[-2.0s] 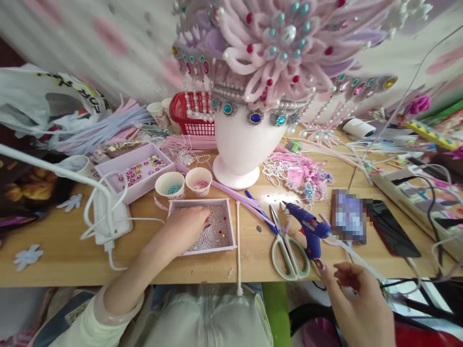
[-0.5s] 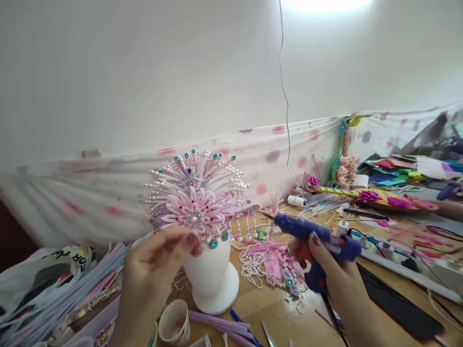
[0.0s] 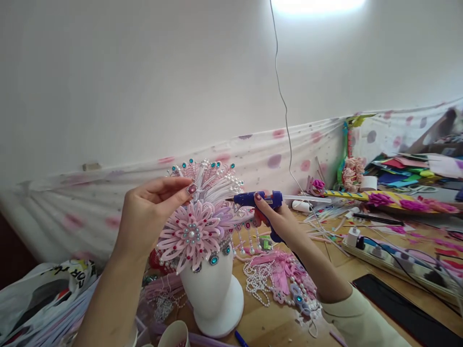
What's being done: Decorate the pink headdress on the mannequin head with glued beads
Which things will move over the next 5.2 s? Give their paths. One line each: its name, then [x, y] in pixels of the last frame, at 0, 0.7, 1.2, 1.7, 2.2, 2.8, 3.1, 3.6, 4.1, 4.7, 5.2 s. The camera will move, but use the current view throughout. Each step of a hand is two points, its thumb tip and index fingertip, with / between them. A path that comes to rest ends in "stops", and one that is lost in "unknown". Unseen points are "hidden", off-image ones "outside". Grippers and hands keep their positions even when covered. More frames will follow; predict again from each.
blue hot glue gun: [262, 201] [261, 202] [269, 203] [287, 208] [286, 210] [287, 212] [287, 211] [286, 212] [285, 213] [285, 214] [307, 220]
left hand: [194, 190]/[190, 181] [194, 189]/[189, 184] [224, 182]/[222, 183] [228, 195]/[226, 199] [226, 197]/[225, 202] [226, 196]/[224, 200] [228, 196]/[225, 197] [229, 197]/[226, 198] [230, 194]/[228, 195] [197, 126]/[207, 126] unknown
right hand: [255, 194]/[259, 220] [253, 194]/[258, 223] [261, 196]/[262, 222] [279, 201]/[274, 226] [277, 202]/[274, 224] [279, 204]/[277, 224] [279, 205]/[276, 229] [278, 206]/[274, 229] [277, 208]/[274, 232] [278, 204]/[274, 221] [303, 209]/[294, 221]

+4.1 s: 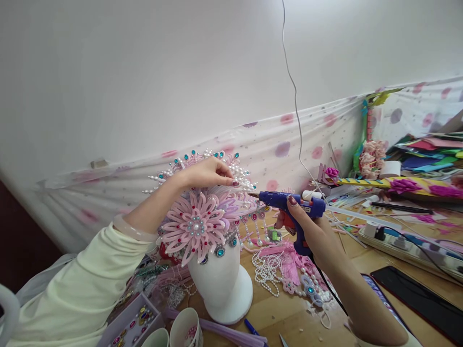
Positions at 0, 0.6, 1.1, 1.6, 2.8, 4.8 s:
blue hot glue gun: [295, 203] [295, 204] [321, 210] [309, 210] [306, 218] [273, 210]
left hand: [234, 185]/[232, 187] [193, 111]/[202, 110] unknown
right hand: [286, 198]/[283, 224] [287, 194]/[283, 212] [316, 198]/[305, 212] [308, 206]/[300, 216] [304, 210]/[290, 227] [268, 202]/[271, 223]

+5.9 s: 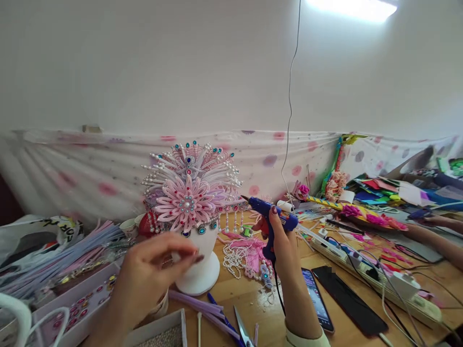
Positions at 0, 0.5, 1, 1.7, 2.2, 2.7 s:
blue hot glue gun: [273, 215] [283, 226] [289, 231] [286, 230] stops
left hand: [191, 256]/[193, 259] [200, 216]/[206, 219] [230, 184]/[231, 188] [223, 187]/[226, 192] [223, 187]/[225, 191] [225, 183]/[226, 187]
right hand: [271, 209]/[262, 225] [283, 218]/[268, 233] [289, 223]/[273, 236] [284, 225]/[274, 238] stops

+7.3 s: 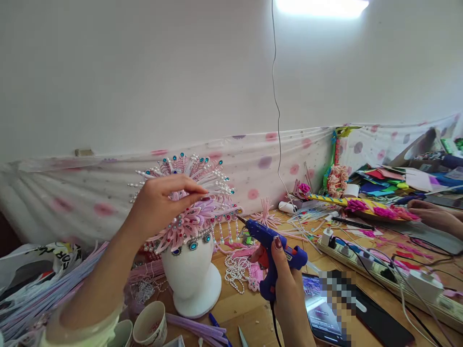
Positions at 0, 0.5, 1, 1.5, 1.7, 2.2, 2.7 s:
left hand: [203, 194]/[208, 197] [218, 200]/[220, 204] [216, 204]/[218, 206] [220, 199]/[218, 204] [219, 201]/[216, 205] [219, 201]/[218, 205] [210, 174]/[208, 187]
right hand: [274, 237]/[257, 255] [277, 242]/[266, 255] [279, 241]/[267, 256] [279, 242]/[265, 258] [278, 241]/[264, 257] [278, 242]/[266, 253] [275, 240]/[269, 253]

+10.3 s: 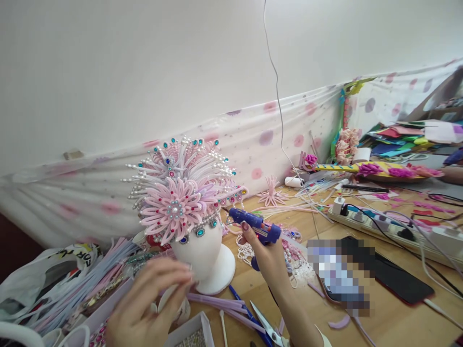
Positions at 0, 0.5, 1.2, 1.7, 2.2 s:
blue hot glue gun: [255, 227] [275, 230] stops
left hand: [187, 266]/[194, 271] [215, 196]/[221, 202] [215, 198]/[221, 198] [213, 214]/[217, 202] [203, 211]/[211, 199]
right hand: [243, 222]/[238, 231] [264, 225]/[259, 243] [264, 226]/[259, 244] [266, 228]/[259, 242] [265, 230]/[258, 242]

